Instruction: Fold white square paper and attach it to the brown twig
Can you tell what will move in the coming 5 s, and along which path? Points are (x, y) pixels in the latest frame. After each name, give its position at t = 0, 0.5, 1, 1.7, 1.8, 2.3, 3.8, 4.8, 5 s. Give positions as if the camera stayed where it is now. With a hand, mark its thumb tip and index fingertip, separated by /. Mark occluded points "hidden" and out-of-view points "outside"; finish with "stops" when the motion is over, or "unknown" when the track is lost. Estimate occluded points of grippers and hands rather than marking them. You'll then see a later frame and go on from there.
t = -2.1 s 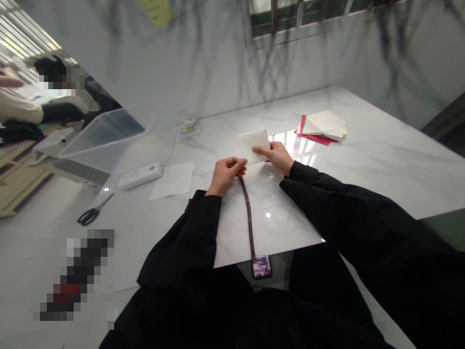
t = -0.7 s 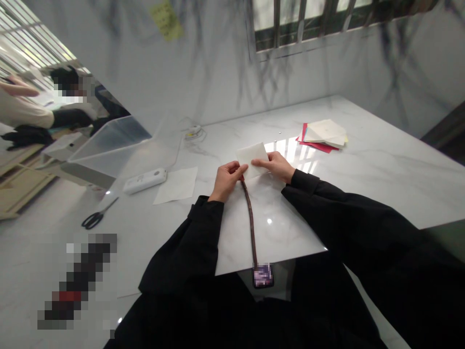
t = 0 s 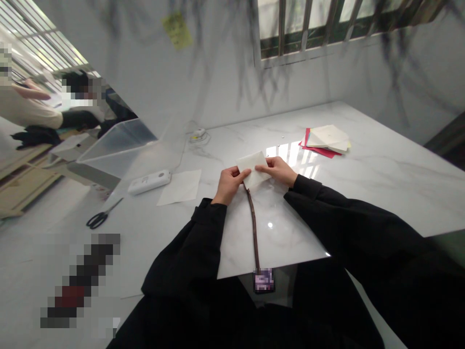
folded white square paper: (253, 168) (251, 169) (242, 162) (245, 165) (246, 165) (246, 166) (250, 169) stops
left hand: (253, 170)/(251, 169) (254, 170)/(250, 171) (243, 163)/(241, 165) (245, 165)/(244, 167) (246, 165)/(245, 167) (247, 166)/(246, 167) (253, 169)/(251, 169) stops
right hand: (253, 168)/(254, 169) (252, 168)/(253, 170) (274, 158)/(275, 155) (269, 153)/(270, 153) (268, 153)/(269, 153) (264, 158)/(268, 158) (253, 171)/(255, 171) stops

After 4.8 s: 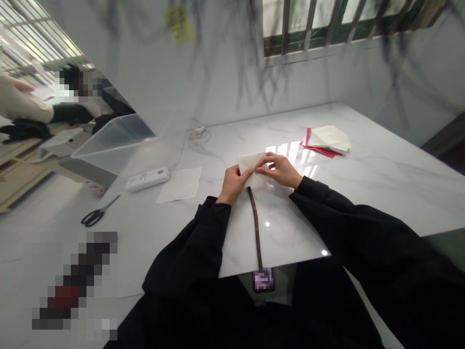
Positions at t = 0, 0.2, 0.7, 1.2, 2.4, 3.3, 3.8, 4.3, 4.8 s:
folded white square paper: (252, 168) (252, 168) (252, 166) (254, 164) (256, 166) (265, 171) (267, 171) (265, 169) (258, 170)
brown twig: (256, 225) (256, 225) (256, 225) (256, 225) (256, 225) (231, 219) (233, 221) stops
right hand: (255, 170)/(256, 170) (255, 169)/(256, 170) (254, 166)/(258, 167) (255, 166)/(258, 146) (256, 169)/(255, 163) (264, 174)/(264, 171) (263, 175)/(263, 171) (262, 173)/(262, 170) (262, 173)/(256, 163)

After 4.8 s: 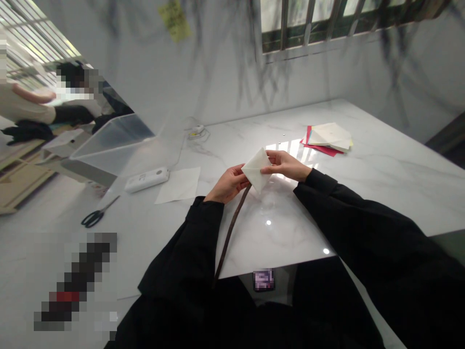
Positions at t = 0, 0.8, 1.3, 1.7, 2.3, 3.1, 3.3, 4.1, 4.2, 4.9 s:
folded white square paper: (257, 170) (270, 155) (258, 144) stops
brown twig: (232, 225) (237, 203) (234, 197) stops
left hand: (256, 174)/(257, 169) (257, 174)/(259, 170) (250, 167)/(248, 163) stops
right hand: (261, 173)/(255, 163) (271, 156)/(269, 151) (275, 154)/(276, 143) (275, 163)/(269, 165) (273, 163)/(269, 166) (275, 161)/(271, 158) (273, 165)/(266, 159) (269, 168)/(263, 172) (271, 166)/(266, 170) (278, 161)/(274, 165)

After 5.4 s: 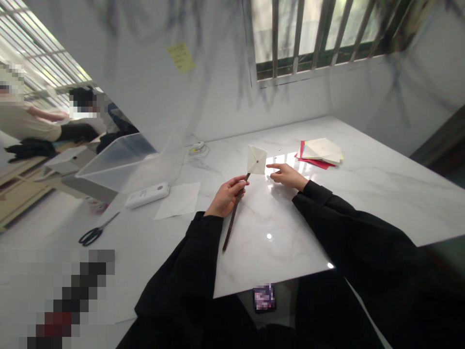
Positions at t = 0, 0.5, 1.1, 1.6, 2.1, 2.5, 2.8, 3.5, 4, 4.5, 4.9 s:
right hand: (272, 176)/(267, 165) (271, 178)/(265, 182) (273, 177)/(269, 180) (274, 177)/(268, 180) (274, 177)/(268, 180) (274, 177)/(268, 174) (275, 174)/(273, 160) (279, 173)/(273, 171) (275, 175)/(271, 178) (270, 181)/(263, 173) (269, 178)/(264, 181)

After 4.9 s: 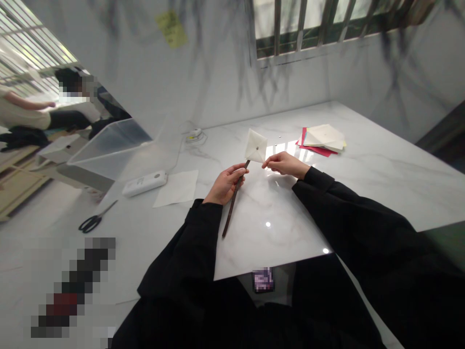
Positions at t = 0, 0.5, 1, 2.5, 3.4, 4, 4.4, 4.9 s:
right hand: (268, 166)/(262, 169) (277, 158)/(272, 145) (275, 160)/(270, 149) (274, 157)/(269, 149) (277, 158)/(273, 138) (278, 160)/(273, 151) (274, 163)/(271, 166) (274, 164)/(270, 167)

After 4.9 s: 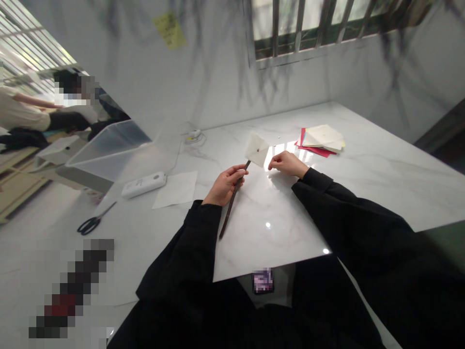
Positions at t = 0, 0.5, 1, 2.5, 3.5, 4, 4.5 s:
folded white square paper: (256, 149) (257, 150) (256, 146) (237, 165) (240, 166) (243, 161) (247, 161)
brown twig: (232, 201) (232, 201) (232, 199) (270, 218) (255, 227) (245, 226) (251, 218)
small metal thumbtack: (258, 150) (258, 150) (257, 147) (238, 165) (241, 166) (247, 159) (247, 159)
left hand: (248, 171)/(246, 168) (249, 172)/(247, 168) (247, 170)/(246, 165) (237, 162)/(239, 166) (241, 166)/(240, 161) (241, 168)/(239, 166) unknown
right hand: (273, 165)/(269, 167) (273, 164)/(268, 158) (264, 172)/(259, 176) (244, 174)/(247, 183) (249, 173)/(250, 174) (251, 170)/(252, 172) (252, 166)/(263, 170)

